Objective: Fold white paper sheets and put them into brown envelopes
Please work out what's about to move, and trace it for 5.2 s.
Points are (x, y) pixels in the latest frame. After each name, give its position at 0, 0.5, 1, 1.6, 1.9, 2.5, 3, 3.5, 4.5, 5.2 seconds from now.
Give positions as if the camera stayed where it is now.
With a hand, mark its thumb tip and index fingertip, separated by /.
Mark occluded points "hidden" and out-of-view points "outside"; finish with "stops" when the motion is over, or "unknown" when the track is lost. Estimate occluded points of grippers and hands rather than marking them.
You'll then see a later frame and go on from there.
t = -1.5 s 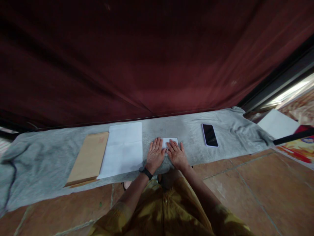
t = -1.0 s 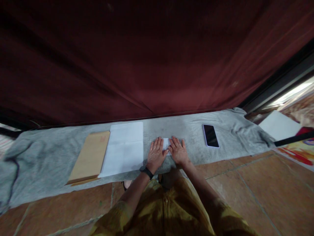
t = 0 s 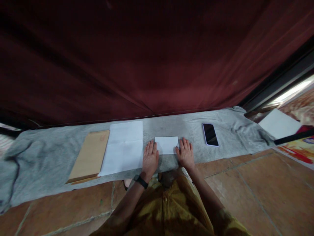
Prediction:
folded white paper: (167, 146) (167, 146) (167, 146) (166, 146) (167, 145) (177, 145) (172, 148) (167, 147) stops
left hand: (158, 152)/(158, 144) (170, 160)/(170, 151) (159, 161)/(159, 151) (162, 160)/(161, 151) (162, 160)/(161, 151) (161, 150)/(165, 149) (162, 151)/(163, 148) (156, 146)/(156, 138) (164, 166)/(163, 154) (169, 167)/(169, 154)
right hand: (176, 149)/(180, 141) (174, 150)/(179, 141) (180, 150)/(181, 143) (179, 146)/(179, 145) (177, 144)/(178, 146) (172, 155)/(168, 151) (165, 164)/(160, 156) (170, 155)/(169, 149) (172, 153)/(172, 146) (178, 152)/(177, 145)

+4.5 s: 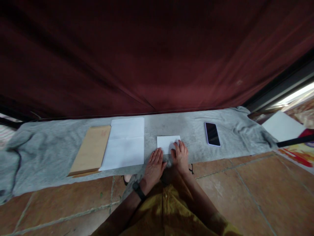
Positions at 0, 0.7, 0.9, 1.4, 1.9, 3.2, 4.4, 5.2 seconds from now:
left hand: (165, 163)/(164, 152) (170, 164)/(170, 152) (169, 166)/(170, 153) (169, 167)/(169, 157) (172, 167)/(170, 154) (169, 164)/(168, 152) (169, 165)/(167, 152) (163, 158)/(163, 149)
right hand: (174, 151)/(174, 144) (180, 150)/(179, 143) (171, 152)/(168, 146) (161, 149)/(158, 144) (170, 147)/(168, 140) (180, 149)/(178, 143) (178, 150)/(178, 143) (178, 151)/(178, 143)

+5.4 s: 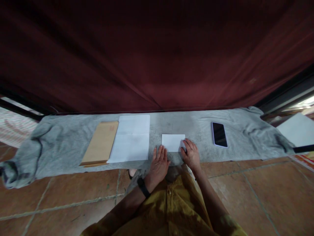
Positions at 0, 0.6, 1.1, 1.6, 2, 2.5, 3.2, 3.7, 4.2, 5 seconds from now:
folded white paper: (174, 143) (174, 143) (174, 143) (174, 143) (174, 143) (174, 143) (174, 141) (177, 138) stops
left hand: (170, 161)/(167, 150) (177, 162)/(177, 151) (178, 162)/(177, 151) (174, 161)/(173, 150) (170, 161)/(168, 149) (169, 159)/(167, 149) (169, 159)/(169, 147) (151, 155)/(150, 144) unknown
right hand: (182, 149)/(183, 141) (182, 149)/(183, 141) (181, 147)/(182, 140) (185, 147)/(185, 140) (187, 147)/(185, 140) (187, 147)/(185, 141) (185, 142)/(184, 140) (187, 140)/(187, 137) (186, 145)/(190, 138) (185, 145)/(188, 138)

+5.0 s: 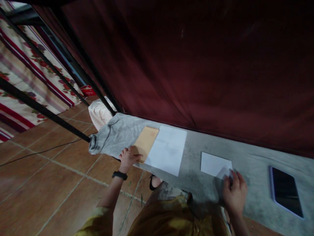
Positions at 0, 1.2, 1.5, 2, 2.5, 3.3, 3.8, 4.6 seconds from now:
brown envelope: (145, 143) (150, 142) (151, 141) (161, 151) (172, 161) (178, 168) stops
right hand: (226, 179)/(231, 171) (227, 179)/(228, 172) (228, 179)/(229, 172) (193, 169)/(191, 163) (190, 173)/(189, 171) (193, 177)/(189, 178) (196, 180)/(191, 178) (202, 179)/(201, 173)

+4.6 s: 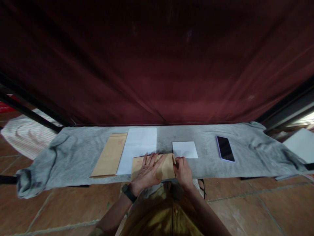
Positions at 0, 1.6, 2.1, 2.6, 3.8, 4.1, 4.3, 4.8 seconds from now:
brown envelope: (154, 167) (154, 168) (158, 169) (149, 162) (150, 159) stops
left hand: (159, 179)/(163, 157) (155, 181)/(160, 159) (156, 179)/(165, 160) (149, 172)/(154, 150) (149, 171)/(152, 148) stops

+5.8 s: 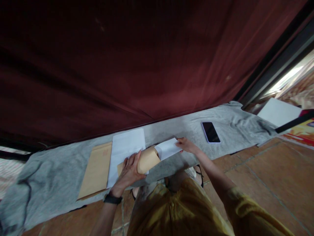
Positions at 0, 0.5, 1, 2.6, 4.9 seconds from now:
folded white paper: (167, 149) (163, 150) (158, 149) hidden hidden
brown envelope: (140, 163) (140, 163) (140, 163) (141, 162) (152, 149)
left hand: (142, 174)/(140, 151) (143, 175)/(140, 151) (143, 174)/(140, 152) (143, 174)/(142, 152) (158, 166)/(157, 165)
right hand: (176, 146)/(177, 148) (171, 149)/(172, 151) (161, 153)/(158, 153) (158, 154)/(158, 156) unknown

